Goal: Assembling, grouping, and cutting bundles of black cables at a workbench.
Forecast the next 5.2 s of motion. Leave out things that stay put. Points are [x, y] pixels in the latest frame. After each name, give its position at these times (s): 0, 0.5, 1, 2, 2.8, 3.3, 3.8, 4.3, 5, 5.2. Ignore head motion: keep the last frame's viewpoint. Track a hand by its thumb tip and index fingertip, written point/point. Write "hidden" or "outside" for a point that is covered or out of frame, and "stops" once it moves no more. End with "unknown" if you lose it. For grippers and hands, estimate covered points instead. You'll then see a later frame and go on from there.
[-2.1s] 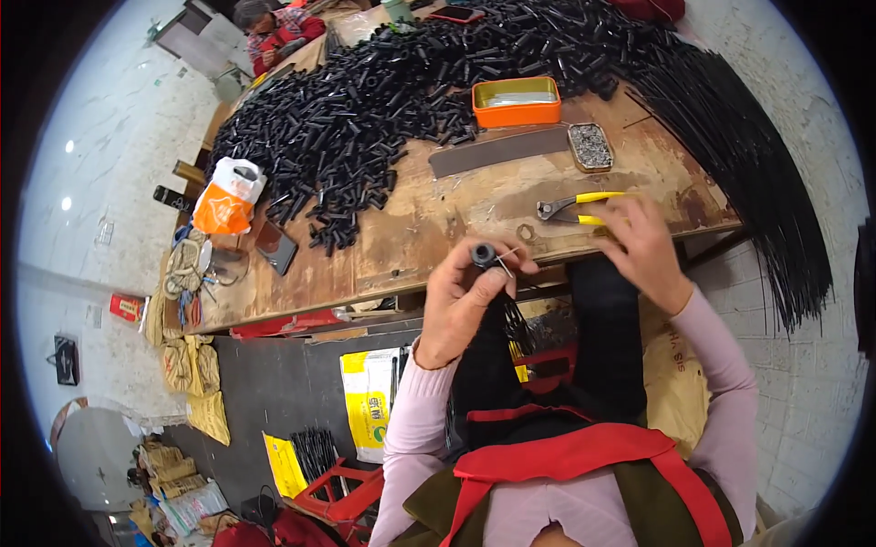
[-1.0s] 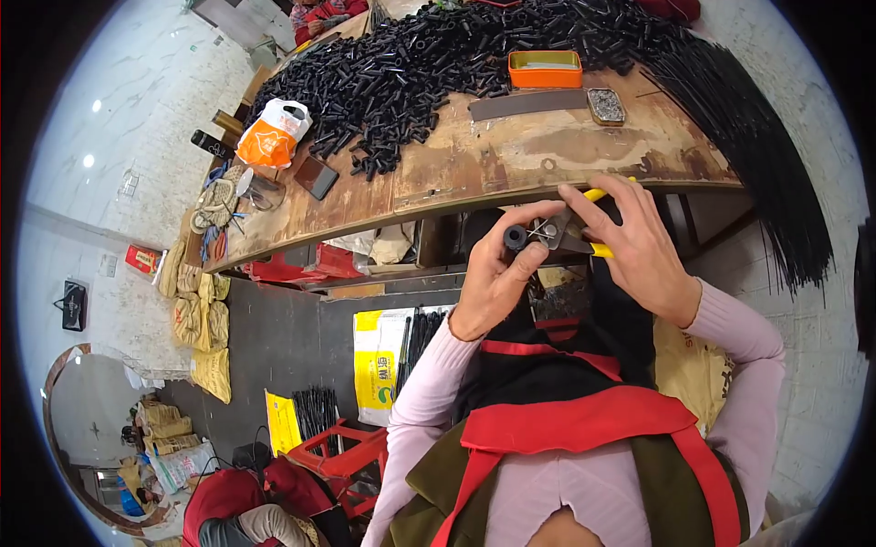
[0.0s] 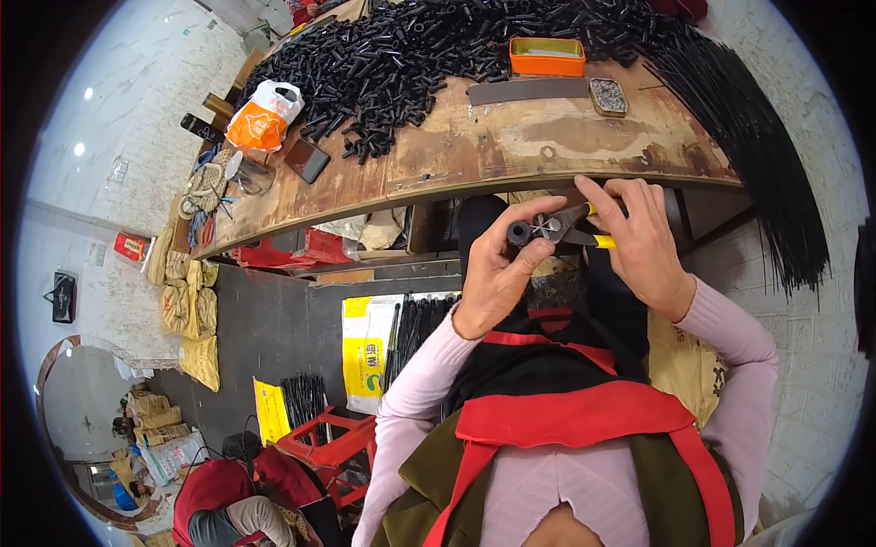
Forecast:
yellow-handled cutting pliers: [578, 228] [606, 303] [606, 287] [599, 248] [594, 265] [588, 239] [592, 102] [620, 69] [626, 99] [626, 122]
black rod bundle with plastic cap: [520, 238] [544, 279] [547, 250] [539, 235] [522, 241] [527, 220] [530, 189] [554, 210] [554, 233] [553, 231]
left hand: [559, 242]/[551, 195] [570, 303]/[582, 265] [576, 266]/[582, 231] [565, 247]/[570, 220] [541, 252]/[528, 246] [532, 221]/[533, 219] [546, 188]/[551, 185] [571, 212]/[574, 208] [554, 234]/[579, 216] [557, 221]/[581, 209]
right hand: [608, 221]/[584, 179] [608, 357]/[597, 319] [617, 330]/[606, 295] [613, 268]/[617, 239] [593, 284]/[598, 299] [592, 260]/[599, 261] [614, 108]/[609, 95] [611, 88]/[614, 92] [612, 109]/[601, 109] [610, 137]/[600, 136]

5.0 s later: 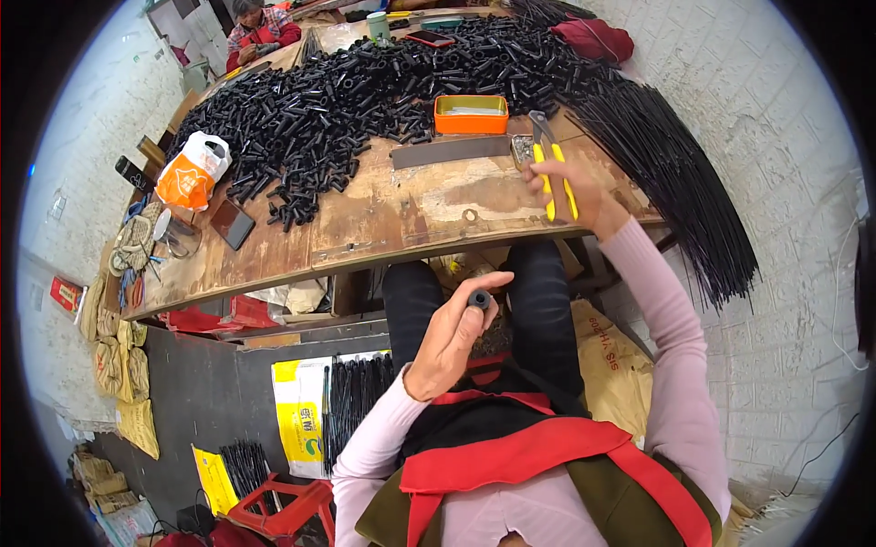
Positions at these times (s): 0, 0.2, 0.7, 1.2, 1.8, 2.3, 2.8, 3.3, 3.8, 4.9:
yellow-handled cutting pliers: [549, 157] [551, 184] [584, 230] [579, 244] [544, 230] [532, 298] [538, 303] [554, 296] [596, 188] [600, 207]
black rod bundle with plastic cap: [480, 304] [479, 300] [510, 302] [506, 318] [476, 318] [467, 309] [466, 315] [480, 314] [251, 337] [361, 430]
left hand: [481, 308]/[504, 282] [483, 292]/[505, 274] [507, 261]/[523, 236] [502, 273]/[524, 243] [466, 271]/[491, 231] [453, 259]/[487, 271] [453, 272]/[482, 281] [478, 274]/[503, 281] [152, 199]/[184, 191] [369, 385]/[363, 377]
right hand: [534, 168]/[523, 168] [533, 199]/[522, 198] [541, 254]/[524, 258] [530, 268]/[519, 270] [504, 266]/[507, 243] [535, 309]/[515, 290] [534, 312]/[551, 335] [551, 314]/[554, 316] [592, 195]/[602, 188] [676, 146]/[678, 149]

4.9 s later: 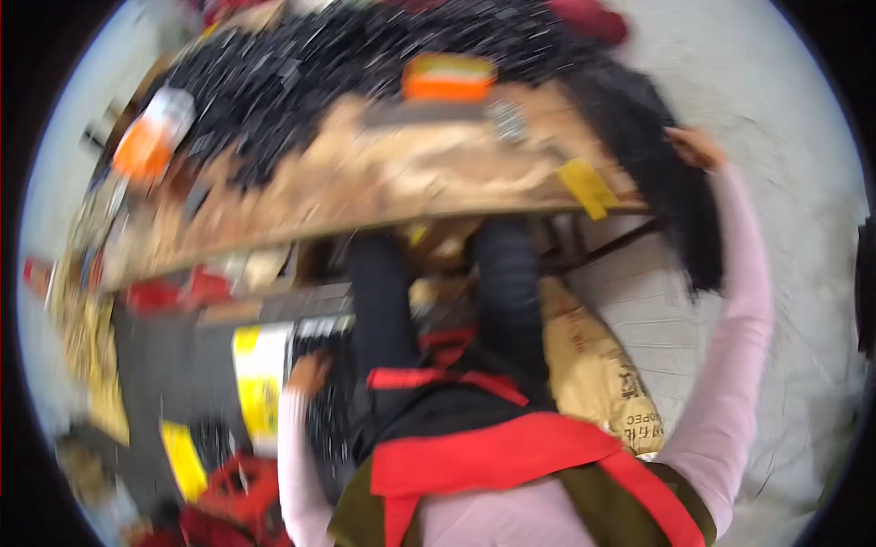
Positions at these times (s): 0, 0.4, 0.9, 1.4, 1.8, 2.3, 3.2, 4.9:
black rod bundle with plastic cap: [328, 403] [335, 381] hidden hidden hidden hidden hidden hidden
bunch of loose thin black rods: hidden [676, 58] outside [403, 8] [407, 54] [436, 60] [382, 22] [439, 119]
left hand: [336, 356]/[331, 346] [336, 352]/[330, 344] [501, 177]/[516, 158] [389, 154]/[419, 170] [366, 139]/[389, 141] [243, 125]/[272, 121] [386, 195]/[400, 188] [421, 145]/[472, 144]
right hand: [686, 132]/[688, 135] [673, 67]/[682, 84] outside [399, 20]/[399, 35] [384, 40]/[400, 42] [418, 6]/[427, 21] outside [412, 29]/[375, 49]

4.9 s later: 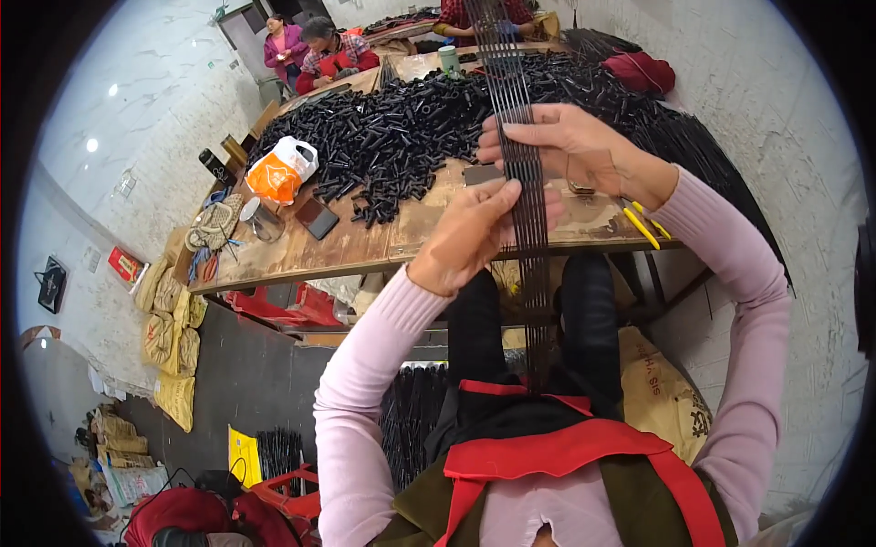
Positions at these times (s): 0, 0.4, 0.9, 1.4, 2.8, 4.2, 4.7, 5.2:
bunch of loose thin black rods: [523, 171] [515, 266] [508, 215] [520, 204] [525, 188] [514, 185] [512, 191] [507, 194]
left hand: [515, 185]/[541, 187] [489, 212]/[523, 223] [494, 227]/[499, 222] [516, 205]/[515, 188] [538, 194]/[537, 162] [526, 193]/[523, 173] [518, 185]/[522, 172] [512, 183]/[517, 172]
right hand: [507, 123]/[486, 132] [523, 321]/[512, 313] [509, 245]/[503, 239] [517, 258]/[508, 248] [547, 145]/[543, 140] [562, 196]/[531, 179] [571, 194]/[535, 166] [562, 195]/[527, 165]

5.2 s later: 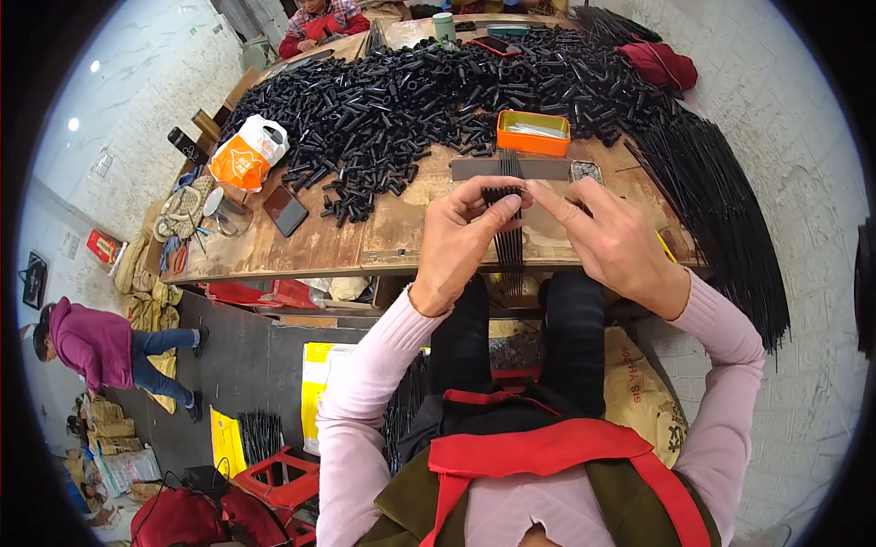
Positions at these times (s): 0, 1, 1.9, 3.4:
thin silver wire: [527, 190] [528, 191] [539, 196] [551, 195]
right hand: [574, 224]/[538, 186] [569, 224]/[539, 190] [573, 213]/[553, 188] [590, 208]/[577, 190]

